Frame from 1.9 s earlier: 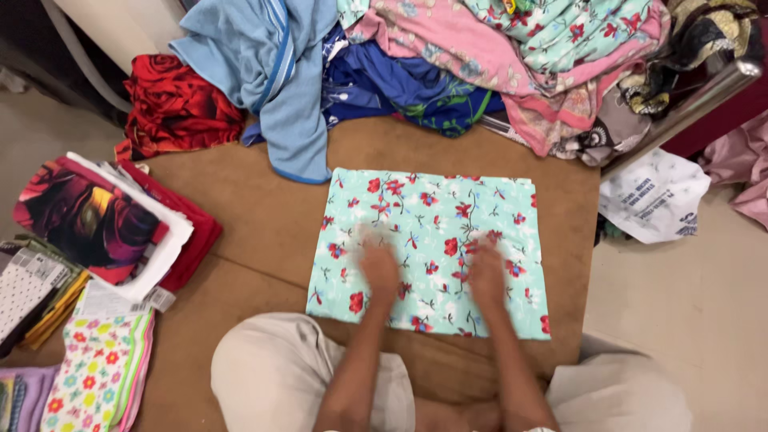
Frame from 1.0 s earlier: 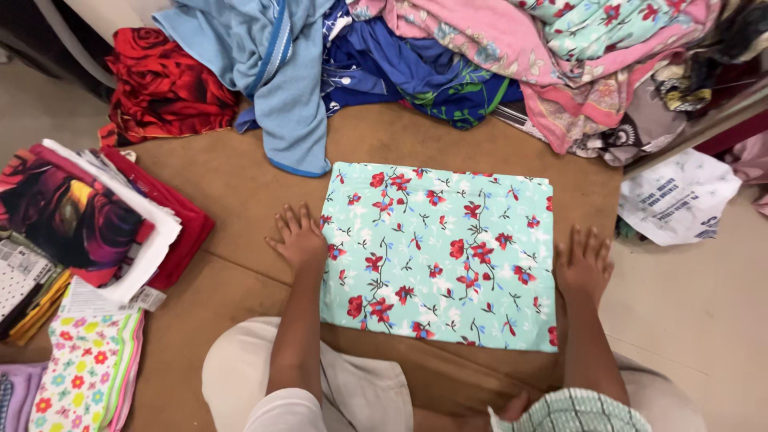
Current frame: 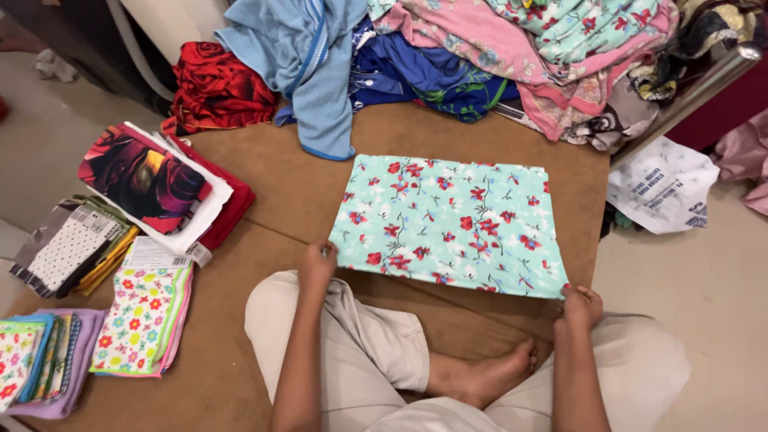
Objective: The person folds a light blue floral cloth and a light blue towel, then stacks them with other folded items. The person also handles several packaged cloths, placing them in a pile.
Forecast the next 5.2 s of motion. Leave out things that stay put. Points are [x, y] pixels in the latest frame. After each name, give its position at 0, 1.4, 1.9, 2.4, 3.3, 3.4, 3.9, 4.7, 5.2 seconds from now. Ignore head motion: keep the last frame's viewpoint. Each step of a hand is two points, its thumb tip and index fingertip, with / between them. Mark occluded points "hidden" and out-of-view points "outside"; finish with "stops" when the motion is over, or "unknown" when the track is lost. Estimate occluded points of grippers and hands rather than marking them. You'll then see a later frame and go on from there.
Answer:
light blue floral cloth: [448, 224] [445, 217] [441, 219] [442, 215] [434, 218] [430, 216] [427, 221] [427, 228] [421, 218]
left hand: [332, 250]/[329, 247] [397, 196]/[391, 182] [364, 203]/[359, 185] [393, 239]/[388, 213] [441, 262]/[433, 245] [398, 241]/[400, 232] [366, 231]/[375, 223] [381, 225]/[371, 218] [378, 218]/[378, 207]
right hand: [562, 286]/[576, 284] [477, 205]/[488, 185] [487, 213]/[507, 192] [529, 232]/[538, 232] [436, 195]/[451, 176] [408, 196]/[424, 177] [379, 221]/[380, 198] [457, 241]/[473, 221] [422, 220]/[423, 199]

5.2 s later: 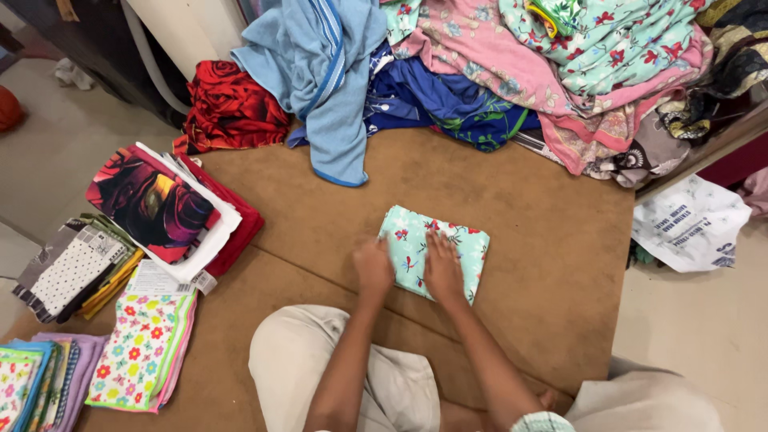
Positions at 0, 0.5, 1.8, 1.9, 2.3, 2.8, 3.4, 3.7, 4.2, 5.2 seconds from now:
light blue floral cloth: [433, 252] [434, 266] [421, 301] [422, 306] [425, 313] [418, 312] [417, 315] [419, 310] [341, 257] [275, 281]
left hand: [388, 251]/[388, 239] [423, 257]/[407, 228] [400, 296]/[392, 290] [396, 294]/[387, 289] [394, 297]/[382, 292] [420, 304]/[407, 281] [390, 301]/[370, 299] [393, 292]/[392, 299] [306, 255]/[308, 252] [266, 297]/[255, 277]
right hand: [434, 255]/[436, 234] [473, 252]/[487, 233] [455, 288]/[463, 291] [456, 283]/[466, 293] [463, 288]/[469, 289] [427, 298]/[431, 274] [449, 288]/[459, 272] [450, 289]/[465, 284] [381, 236]/[379, 227] [314, 283]/[319, 251]

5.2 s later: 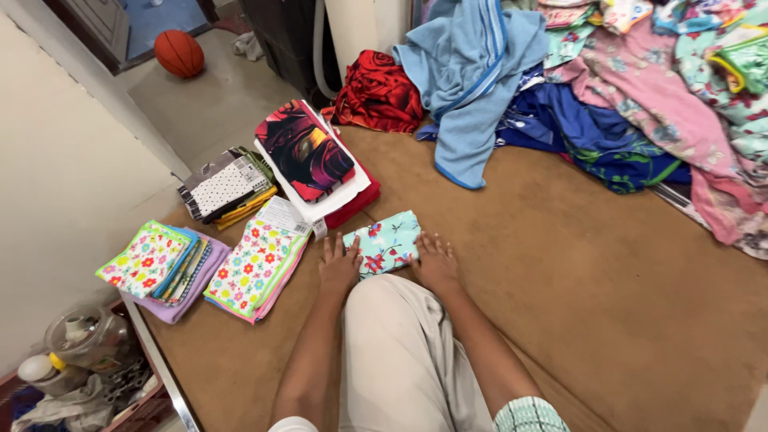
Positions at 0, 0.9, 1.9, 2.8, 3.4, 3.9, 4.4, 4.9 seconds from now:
light blue towel: [468, 82] [468, 82] [493, 138] [572, 270] [584, 280] [631, 308] [659, 300] [634, 311]
left hand: [364, 258]/[358, 239] [472, 240]/[472, 217] [514, 236]/[528, 215] [494, 266]/[497, 254] [557, 316]/[548, 307] [486, 266]/[487, 244] [473, 215]/[473, 202] [429, 233]/[424, 233]
right hand: [409, 260]/[420, 234] [480, 243]/[482, 219] [564, 300]/[569, 287] [742, 392]/outside [655, 351]/[643, 338] outside outside outside

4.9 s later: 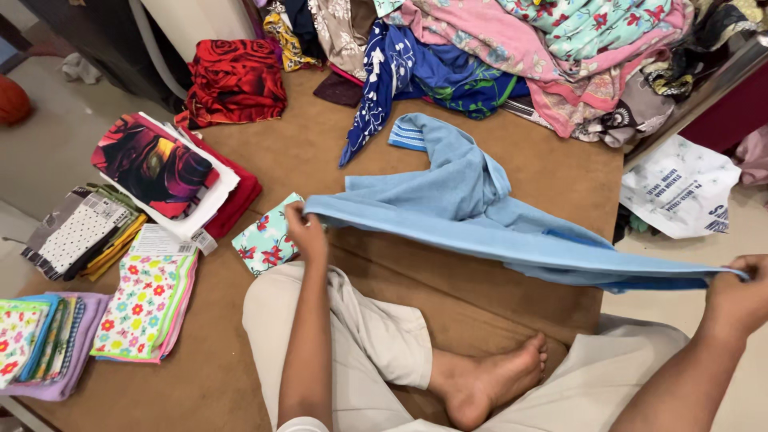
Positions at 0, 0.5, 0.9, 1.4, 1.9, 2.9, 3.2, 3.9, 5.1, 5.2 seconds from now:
light blue towel: [486, 218] [472, 223] [515, 244] [493, 240] [521, 107] [473, 192] [471, 183] [464, 187] [462, 233] [466, 241]
left hand: [311, 207]/[307, 208] [462, 272]/[454, 259] [392, 243]/[392, 230] [399, 266]/[401, 254] [302, 59]/[279, 27] [442, 288]/[439, 275] [435, 266]/[429, 276] [436, 276]/[437, 280] [333, 357]/[342, 352] [316, 361]/[324, 358]
right hand: [721, 271]/[724, 263] [477, 270]/[461, 253] [565, 253]/[559, 245] [532, 259]/[532, 239] outside [479, 262]/[475, 248] [482, 258]/[486, 245] [445, 280]/[448, 268] [621, 146]/[634, 136] [636, 178]/[655, 168]

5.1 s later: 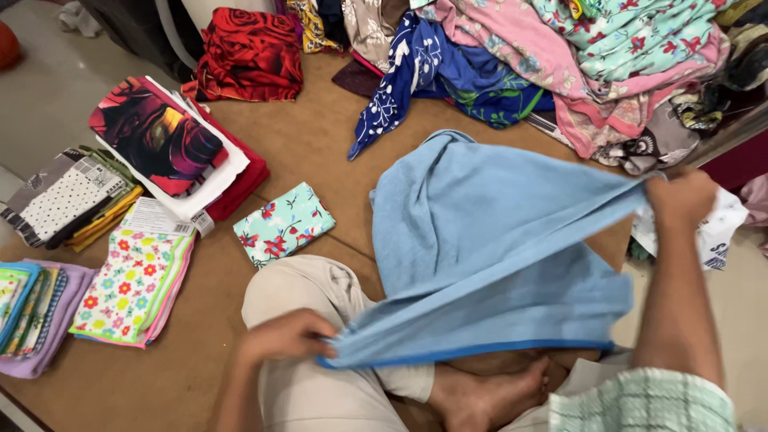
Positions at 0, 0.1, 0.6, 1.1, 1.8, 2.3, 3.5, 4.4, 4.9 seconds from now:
light blue towel: [486, 252] [490, 261] [493, 257] [525, 76] [483, 272] [476, 247] [427, 231] [416, 263] [415, 265]
left hand: [336, 363]/[345, 359] [320, 367]/[328, 364] [312, 254]/[313, 252] unknown
right hand: [647, 182]/[660, 175] [656, 216]/[676, 208] [690, 227]/[675, 222] [569, 172]/[572, 168] [755, 399]/outside [694, 290]/[695, 284] outside [440, 430]/[438, 427] [466, 392]/[455, 387]

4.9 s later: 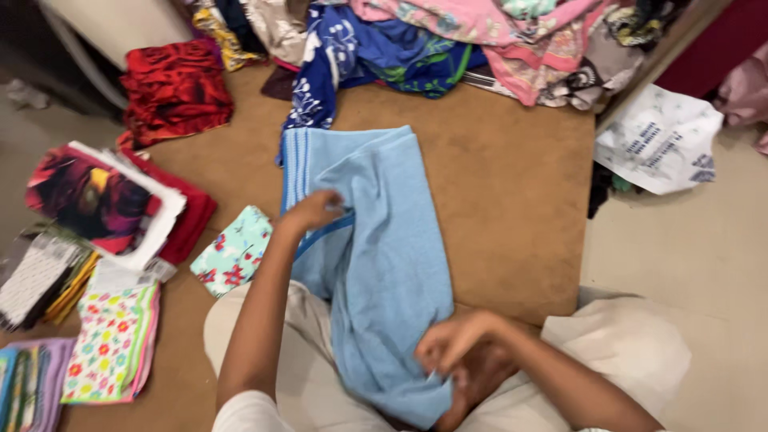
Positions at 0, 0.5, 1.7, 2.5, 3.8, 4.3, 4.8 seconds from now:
light blue towel: [378, 258] [416, 229] [413, 263] [376, 4] [442, 208] [441, 195] [459, 190]
left hand: [343, 204]/[338, 197] [315, 258]/[307, 244] [240, 401]/[250, 383] [44, 13]/outside [274, 156]/[270, 152] [308, 223]/[298, 206] [414, 296]/[417, 251]
right hand: [445, 372]/[436, 368] [678, 249]/[675, 250] [683, 299]/[683, 300] [666, 99]/[673, 99] [646, 110]/[651, 107] [575, 211]/[593, 206] [616, 197]/[627, 191]

